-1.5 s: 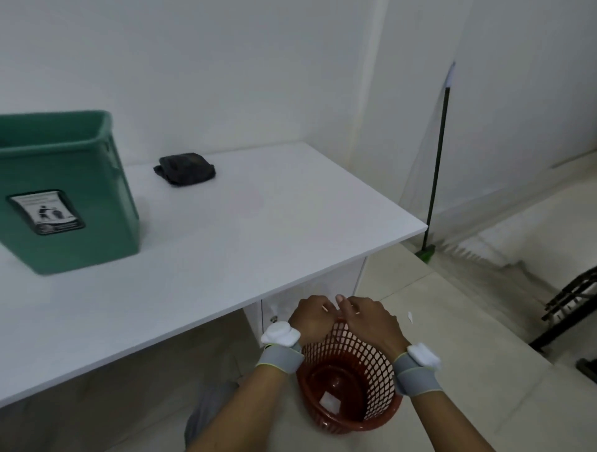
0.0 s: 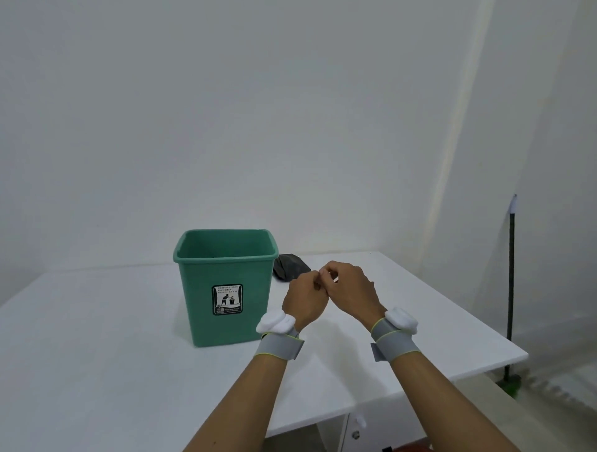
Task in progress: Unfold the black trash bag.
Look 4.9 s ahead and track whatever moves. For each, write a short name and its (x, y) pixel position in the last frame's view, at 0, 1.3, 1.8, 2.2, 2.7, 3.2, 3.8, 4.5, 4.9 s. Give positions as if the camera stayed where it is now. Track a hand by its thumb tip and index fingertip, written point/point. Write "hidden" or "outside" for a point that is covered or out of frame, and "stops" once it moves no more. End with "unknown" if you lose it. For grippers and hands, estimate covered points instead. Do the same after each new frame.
black trash bag: (290, 267) (288, 260) (296, 265) (305, 272) (334, 229) (284, 184) (234, 195) (246, 189) (223, 188)
left hand: (319, 285)/(327, 292) (290, 274)/(283, 271) (302, 276)/(294, 271) (320, 288)/(328, 290) (330, 261)/(338, 255) (256, 198)/(257, 190) (216, 182)/(230, 173) (179, 197)/(194, 187) (159, 187)/(173, 179)
right hand: (323, 270)/(322, 280) (295, 268)/(299, 263) (305, 271)/(309, 267) (319, 271)/(318, 283) (334, 229)/(318, 236) (275, 186)/(278, 181) (242, 173)/(231, 182) (305, 185)/(289, 191) (276, 179)/(316, 170)

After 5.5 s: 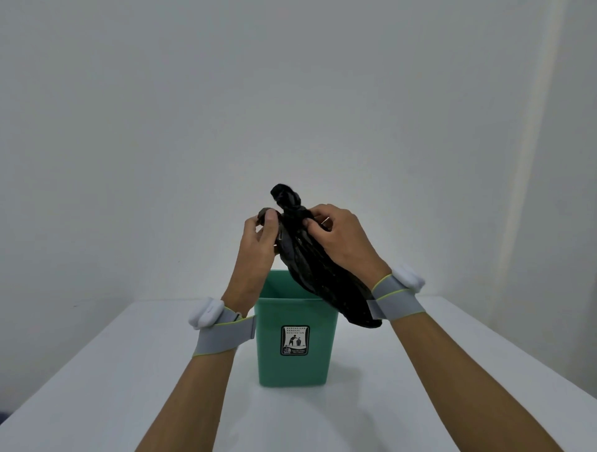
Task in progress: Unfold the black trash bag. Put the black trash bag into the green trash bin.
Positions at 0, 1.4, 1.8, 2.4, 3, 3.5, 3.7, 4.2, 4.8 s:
black trash bag: (315, 264) (253, 245) (244, 237) (227, 219) (286, 224) (290, 212) (290, 214) (294, 197) (304, 195)
right hand: (308, 219)/(304, 220) (364, 232)/(360, 235) (316, 271)/(331, 276) (302, 275)/(304, 281) (317, 266)/(315, 268) (319, 264)/(319, 264) (321, 260)/(318, 263) (311, 136)/(313, 176) (306, 167)/(303, 176)

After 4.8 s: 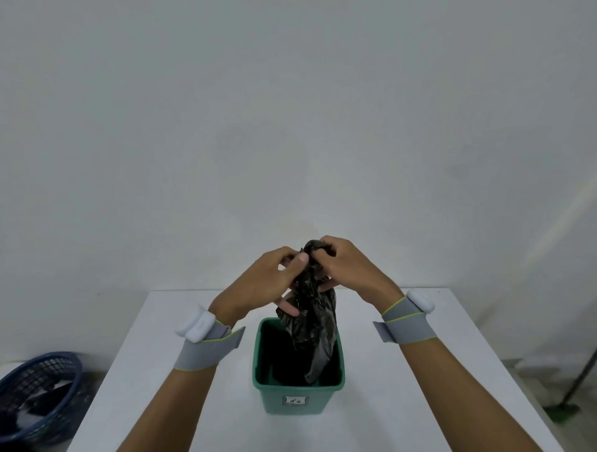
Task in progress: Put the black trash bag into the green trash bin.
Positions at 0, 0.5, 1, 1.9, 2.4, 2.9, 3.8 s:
black trash bag: (310, 308) (302, 297) (305, 298) (302, 301) (293, 320) (318, 295) (305, 340)
left hand: (306, 255)/(305, 268) (277, 254)/(262, 269) (262, 262)/(254, 267) (267, 242)/(249, 233) (310, 254)/(294, 271) (258, 259)/(265, 260) (240, 272)/(245, 283)
right hand: (316, 252)/(311, 259) (326, 244)/(323, 250) (360, 260)/(352, 266) (336, 277)/(335, 286) (314, 268)/(318, 286) (384, 280)/(400, 281) (293, 320)/(308, 322)

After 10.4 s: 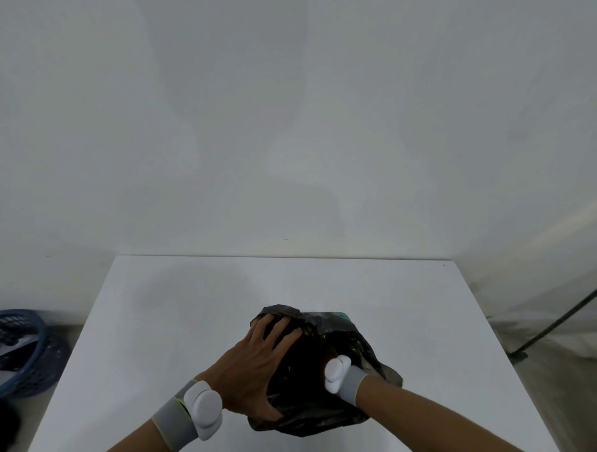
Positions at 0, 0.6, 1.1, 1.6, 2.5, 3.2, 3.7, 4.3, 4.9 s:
black trash bag: (312, 373) (317, 383) (320, 371) (314, 374) (304, 372) (303, 370) (303, 363) (294, 359) (300, 373)
green trash bin: (312, 368) (312, 368) (312, 368) (312, 368) (312, 368) (312, 368) (312, 368) (312, 368) (290, 410)
left hand: (295, 414)/(302, 329) (300, 400)/(302, 314) (295, 409)/(296, 313) (277, 428)/(278, 327) (244, 388)/(243, 381) (250, 381)/(257, 395) (256, 354)/(261, 371) (239, 350)/(232, 334) (287, 427)/(267, 326)

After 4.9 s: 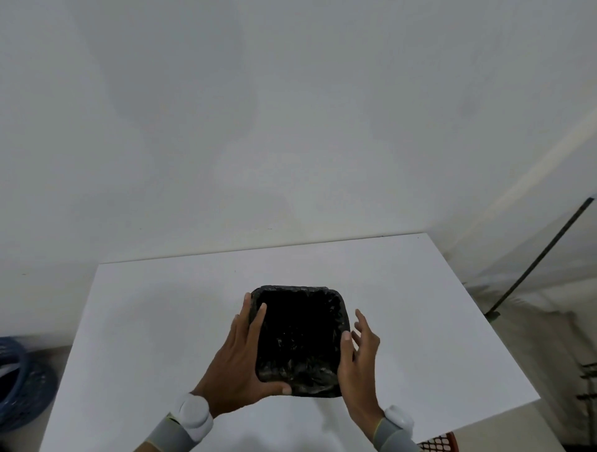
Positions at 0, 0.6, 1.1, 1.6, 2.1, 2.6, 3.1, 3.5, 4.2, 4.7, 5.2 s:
black trash bag: (299, 340) (300, 330) (304, 270) (322, 209) (349, 191) (342, 207) (259, 249) (216, 295) outside outside hidden
green trash bin: (299, 343) (298, 335) (297, 287) (315, 239) (348, 235) (336, 263) (214, 333) (140, 426) outside hidden hidden
left hand: (294, 388)/(263, 303) (280, 375)/(265, 302) (280, 296)/(251, 230) (292, 234)/(280, 183) (316, 185)/(306, 168) (295, 201)/(291, 180) (191, 230)/(207, 207) (134, 267)/(167, 233) outside/(99, 389) outside unknown
right hand: (345, 334)/(355, 313) (315, 373)/(336, 309) (312, 300)/(354, 253) (375, 212)/(352, 213) (421, 189)/(377, 204) (421, 207)/(376, 211) (339, 278)/(317, 248) (310, 367)/(296, 294) unknown

